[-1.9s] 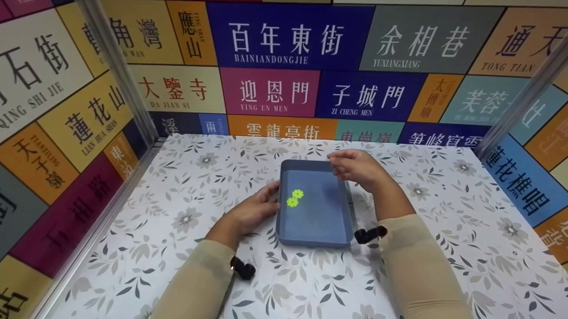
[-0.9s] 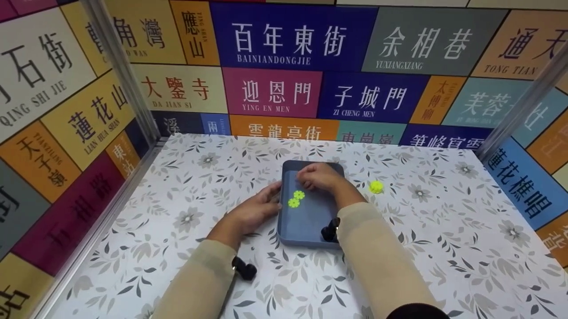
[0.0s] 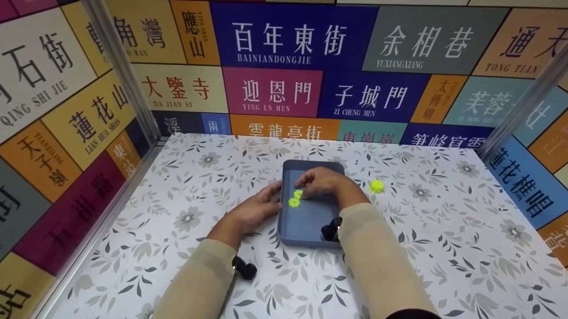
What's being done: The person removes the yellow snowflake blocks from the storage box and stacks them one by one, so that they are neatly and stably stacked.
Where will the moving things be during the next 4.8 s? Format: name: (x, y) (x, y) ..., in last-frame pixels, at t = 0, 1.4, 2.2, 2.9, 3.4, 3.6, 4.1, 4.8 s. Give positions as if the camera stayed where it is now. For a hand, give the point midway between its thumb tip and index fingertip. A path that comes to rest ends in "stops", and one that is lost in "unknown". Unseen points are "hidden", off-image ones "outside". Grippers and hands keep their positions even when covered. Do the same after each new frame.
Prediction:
yellow snowflake block: (299, 194) (299, 186) (303, 168) (340, 162) (368, 169) (372, 173) (381, 179) (379, 183)
right hand: (305, 189) (305, 180) (309, 161) (347, 156) (373, 161) (379, 165) (389, 171) (389, 172)

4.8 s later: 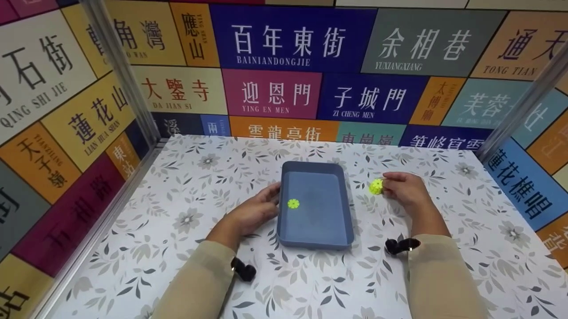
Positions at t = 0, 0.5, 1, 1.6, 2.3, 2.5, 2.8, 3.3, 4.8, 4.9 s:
yellow snowflake block: (293, 204) (293, 204) (293, 204) (293, 204) (293, 204) (293, 204) (293, 204) (293, 204) (298, 192) (299, 191)
right hand: (388, 174) (389, 173) (372, 165) (327, 165) (300, 177) (298, 187) (300, 194) (301, 200) (305, 186) (306, 184)

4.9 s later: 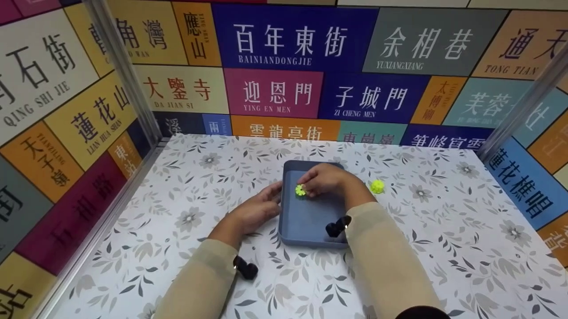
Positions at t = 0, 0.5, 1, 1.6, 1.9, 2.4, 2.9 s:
yellow snowflake block: (301, 190) (323, 170) (350, 171) (376, 173) (381, 177) (381, 181) (379, 184)
right hand: (308, 183) (330, 164) (358, 163) (385, 166) (389, 169) stops

